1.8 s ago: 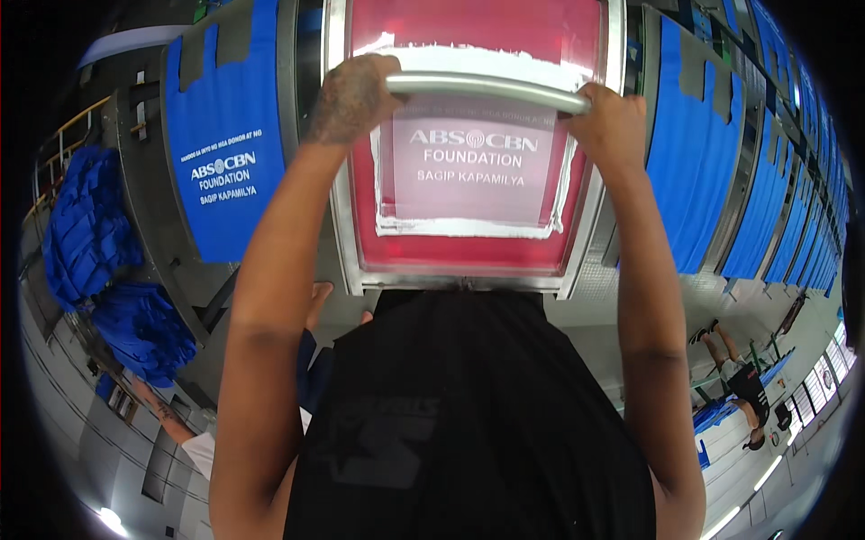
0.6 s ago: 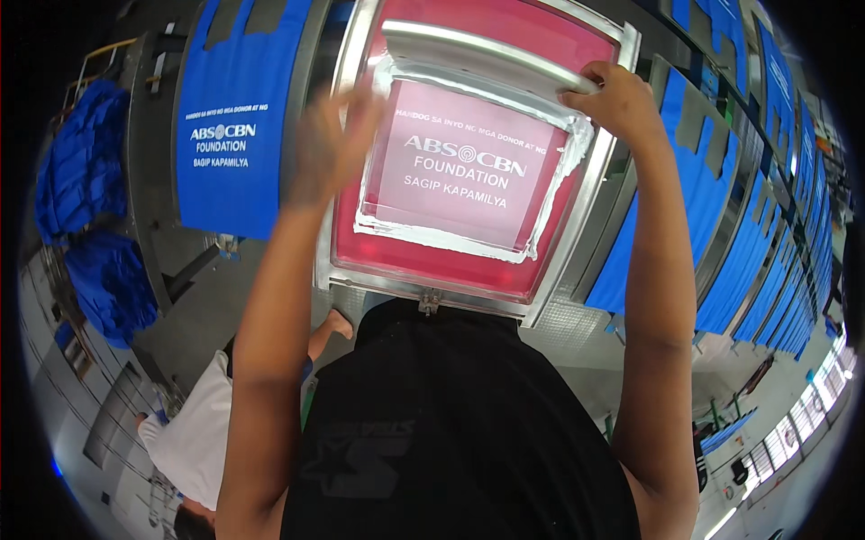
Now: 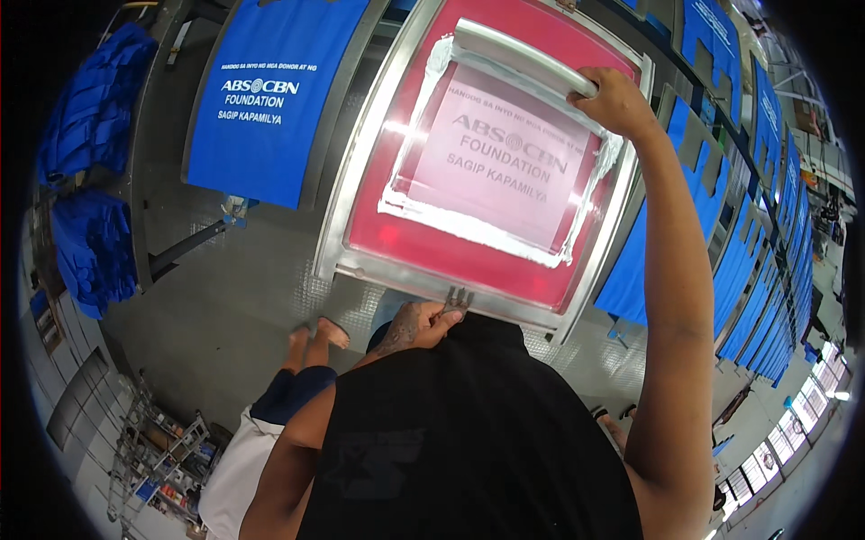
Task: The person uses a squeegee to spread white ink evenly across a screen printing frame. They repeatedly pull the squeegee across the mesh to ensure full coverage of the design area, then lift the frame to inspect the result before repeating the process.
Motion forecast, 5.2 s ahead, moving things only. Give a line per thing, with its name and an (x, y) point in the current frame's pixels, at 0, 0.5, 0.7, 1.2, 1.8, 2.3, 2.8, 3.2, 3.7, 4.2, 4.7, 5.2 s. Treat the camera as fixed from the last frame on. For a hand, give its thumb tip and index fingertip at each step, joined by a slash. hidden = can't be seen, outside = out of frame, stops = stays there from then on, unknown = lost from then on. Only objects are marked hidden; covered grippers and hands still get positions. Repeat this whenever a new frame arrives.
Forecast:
metal squeegee with green blade: (524, 67) (458, 238) (493, 192) (586, 191) (706, 329) (700, 308) (703, 278) (702, 269) (682, 218) (643, 310) (639, 316) (666, 250)
aluminium printing screen with red mesh: (497, 151) (501, 148) (499, 148) (500, 145) (646, 249) (636, 236) (647, 229) (646, 223) (629, 217) (635, 225) (645, 226) (645, 226)
left hand: (459, 310)/(441, 326) (459, 302)/(448, 309) (453, 297)/(438, 301) (333, 198)/(321, 210) (541, 279)/(522, 251) (546, 283)/(527, 264) (559, 287)/(544, 290) (572, 294)/(560, 281) (601, 348)/(595, 349) (609, 349)/(597, 350) (598, 308)/(607, 298) (634, 238)/(642, 227)
right hand: (575, 100)/(575, 82) (515, 277)/(512, 251) (539, 242)/(548, 222) (599, 201)/(583, 208) (712, 342)/(698, 336) (702, 324)/(690, 315) (707, 292)/(694, 286) (705, 281)/(694, 278) (693, 241)/(694, 229) (669, 328)/(666, 314) (666, 333)/(673, 322) (680, 282)/(694, 268)

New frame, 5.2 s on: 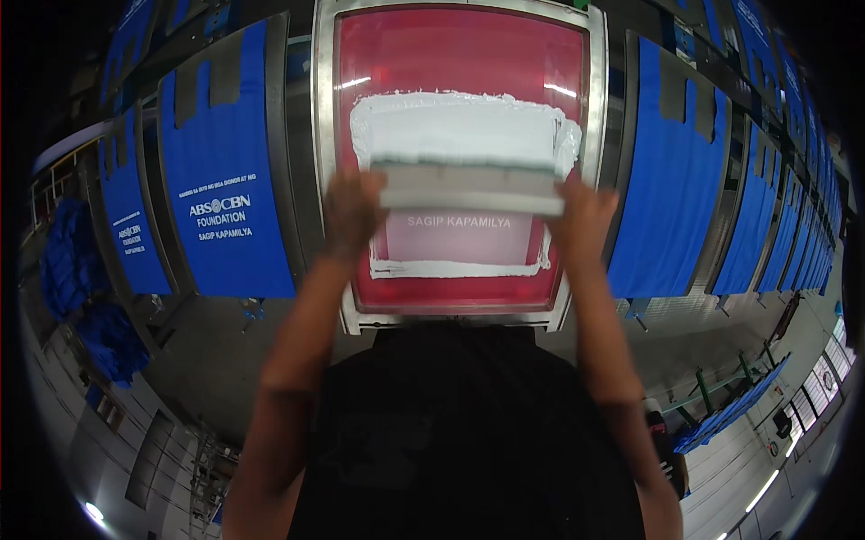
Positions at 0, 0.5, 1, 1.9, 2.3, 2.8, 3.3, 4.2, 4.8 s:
metal squeegee with green blade: (466, 188) (458, 275) (460, 287) (463, 77) (443, 70) (448, 181) (488, 213) (682, 244) (708, 219)
aluminium printing screen with red mesh: (461, 159) (461, 159) (461, 159) (461, 159) (469, 148) (464, 161) (459, 151) (578, 177) (617, 173)
left hand: (389, 201)/(383, 185) (387, 275)/(385, 259) (386, 281)/(380, 268) (380, 113)/(334, 75) (462, 329)/(460, 334) (468, 340)/(463, 351) (461, 325)/(456, 335) (461, 286)/(446, 284) (560, 279)/(533, 273)
right hand: (544, 218)/(557, 191) (536, 278)/(541, 263) (542, 290)/(544, 273) (553, 107)/(565, 78) (507, 98)/(506, 71) (523, 204)/(514, 180) (534, 267)/(543, 249) (691, 257)/(675, 251) (714, 230)/(701, 227)

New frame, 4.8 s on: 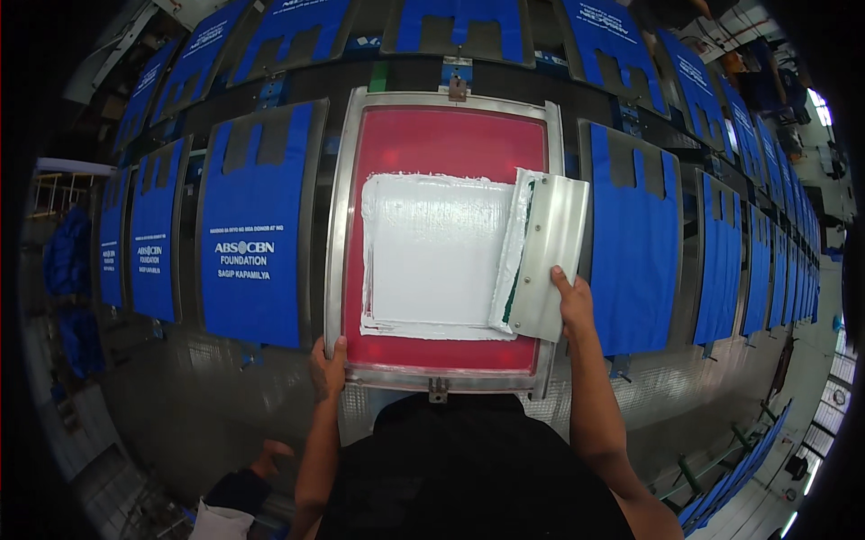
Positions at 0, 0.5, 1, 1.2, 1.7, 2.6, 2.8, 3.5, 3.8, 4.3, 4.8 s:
metal squeegee with green blade: (547, 256) (445, 197) (429, 314) (421, 341) (442, 352) (444, 323) (457, 225) (459, 200) (462, 172) (435, 172) (436, 205)
left hand: (343, 335)/(333, 334) (435, 405)/(433, 396) (437, 397)/(429, 394) (405, 371)/(377, 356) (375, 363)/(374, 346) (379, 320)/(379, 307) (386, 238)/(381, 225) (400, 204)/(391, 186) (397, 179)/(388, 147) (441, 395)/(439, 406) (450, 406)/(448, 415)
right hand: (554, 266)/(546, 271) (495, 229)/(499, 213) (498, 325)/(480, 307) (484, 352)/(468, 338) (511, 367)/(512, 351) (517, 335)/(517, 316) (524, 244)/(531, 228) (523, 225)/(535, 206) (527, 195)/(536, 170) (483, 186)/(485, 163) (494, 229)/(490, 209)

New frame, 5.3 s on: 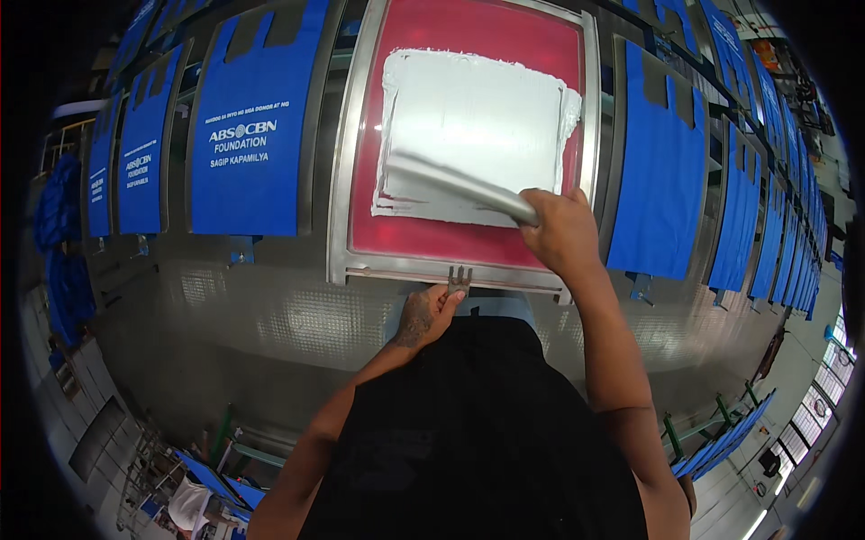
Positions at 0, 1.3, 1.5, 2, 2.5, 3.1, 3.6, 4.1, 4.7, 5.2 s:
metal squeegee with green blade: (466, 189) (672, 203) (673, 194) (649, 157) (610, 178) (617, 247) (616, 228) (616, 242) (620, 231) (630, 126)
aluminium printing screen with red mesh: (473, 132) (599, 167) (609, 165) (618, 161) (597, 162) (605, 159) stops
left hand: (463, 293)/(451, 305) (493, 217)/(471, 221) (508, 226)/(488, 233) (558, 299)/(554, 291) (585, 304)/(575, 307) (554, 233)/(552, 231) (574, 220)/(577, 220) (558, 227)/(565, 215) (571, 218)/(573, 204) (595, 116)/(585, 99)
right hand: (529, 221)/(531, 204) (677, 215)/(665, 217) (678, 206)/(667, 208) (669, 184)/(666, 177) (649, 202)/(642, 186) (655, 263)/(656, 247) (654, 246)/(661, 235) (657, 256)/(661, 241) (661, 247)/(666, 232) (669, 153)/(672, 140)

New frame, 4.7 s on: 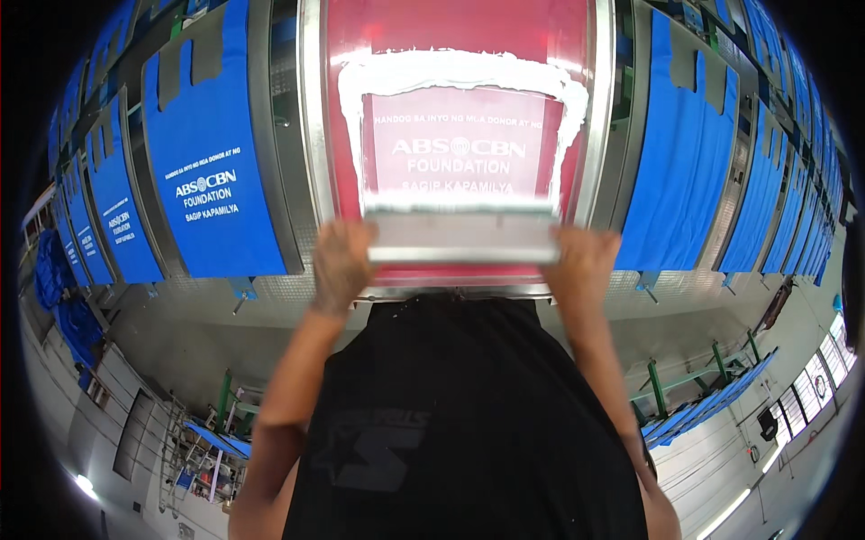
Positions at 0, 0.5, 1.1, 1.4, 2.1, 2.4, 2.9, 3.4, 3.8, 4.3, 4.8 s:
metal squeegee with green blade: (459, 238) (474, 70) (444, 47) (440, 46) (444, 239) (581, 163) (601, 172) (715, 208) (717, 185) (676, 127) (660, 244)
aluminium printing screen with red mesh: (459, 124) (459, 124) (459, 124) (459, 126) (459, 128) (454, 123) (480, 138) (635, 156) (647, 149) (640, 152) (641, 163)
left hand: (379, 234)/(374, 218) (390, 82)/(375, 61) (448, 292)/(437, 312) (462, 306)/(452, 326) (462, 296)/(452, 304) (406, 281)/(392, 291) (354, 281)/(356, 295) (539, 241)/(517, 244) (560, 244)/(541, 251) (625, 296)/(616, 291) (623, 296)/(616, 298)
right hand: (553, 244)/(557, 225) (568, 95)/(580, 72) (521, 64)/(523, 31) (513, 59)/(510, 34) (513, 265)/(510, 244) (588, 180)/(588, 175) (623, 194)/(605, 192) (720, 222)/(707, 215) (723, 200)/(710, 194) (705, 157)/(704, 141) (697, 252)/(692, 239)

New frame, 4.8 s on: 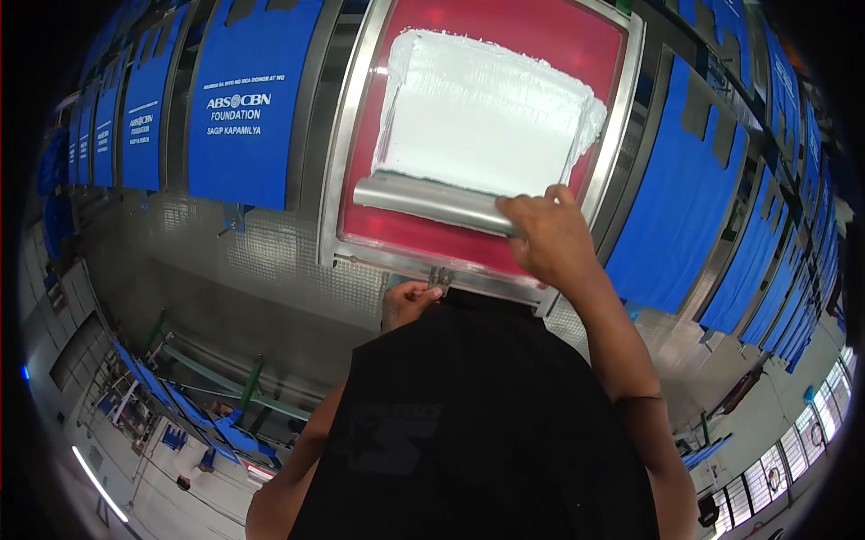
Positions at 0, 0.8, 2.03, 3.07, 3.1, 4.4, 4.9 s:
metal squeegee with green blade: (441, 202) (450, 243) (474, 175) (510, 45) (508, 43) (546, 147) (598, 178)
left hand: (438, 290)/(434, 293) (375, 239)/(377, 222) (388, 151)/(390, 142) (421, 147)/(407, 118) (427, 194)/(419, 171) (436, 279)/(417, 281) (337, 225)/(334, 247)
right hand: (523, 230)/(508, 206) (523, 278)/(529, 259) (550, 218)/(562, 198) (581, 79)/(597, 67) (577, 76)/(591, 62) (562, 198)/(579, 191) (614, 198)/(596, 201)

